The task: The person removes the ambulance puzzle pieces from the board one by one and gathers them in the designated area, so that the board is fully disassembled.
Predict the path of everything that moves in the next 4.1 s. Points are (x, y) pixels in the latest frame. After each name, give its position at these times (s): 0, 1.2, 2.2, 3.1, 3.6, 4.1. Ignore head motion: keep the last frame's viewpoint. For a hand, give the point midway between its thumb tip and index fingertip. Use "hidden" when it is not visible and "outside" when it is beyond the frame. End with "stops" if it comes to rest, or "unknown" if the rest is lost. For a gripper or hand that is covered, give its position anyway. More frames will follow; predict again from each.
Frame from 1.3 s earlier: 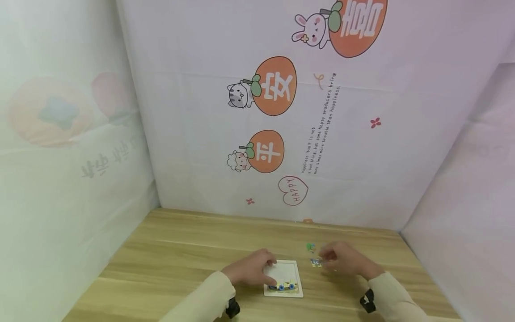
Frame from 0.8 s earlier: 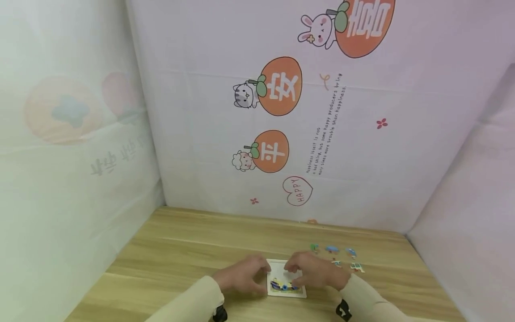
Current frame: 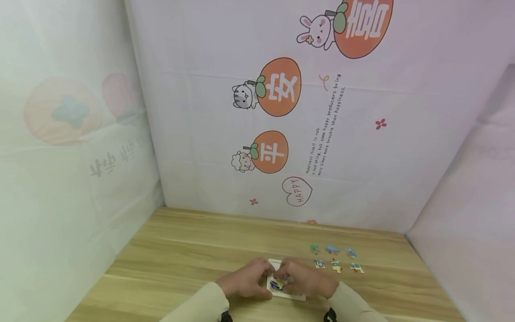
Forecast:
puzzle piece with dark blue and yellow pattern: (277, 284) (287, 277) (328, 283) stops
right hand: (283, 288) (292, 271) (332, 277) (321, 274) (296, 284) (295, 291)

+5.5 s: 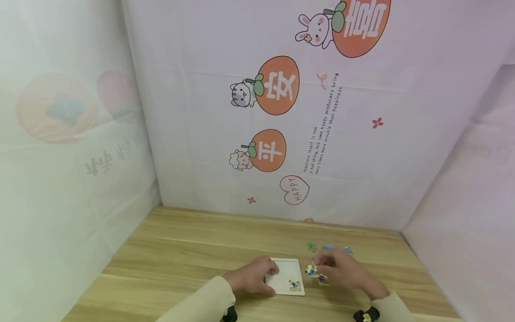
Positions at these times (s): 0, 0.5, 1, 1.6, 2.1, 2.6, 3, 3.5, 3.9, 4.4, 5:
yellow puzzle piece with blue wheel: (312, 271) (338, 270) (340, 279) hidden hidden (342, 280) stops
yellow corner puzzle piece with blue wheel: (295, 285) (295, 285) (295, 285) (295, 285) (295, 285) (295, 285) (294, 283) (299, 280) (335, 273) (370, 280) (361, 280)
right hand: (322, 268) (346, 268) (349, 276) (332, 273) (305, 283) (299, 288) (299, 280) (306, 274) (339, 268) (374, 274) (367, 275)

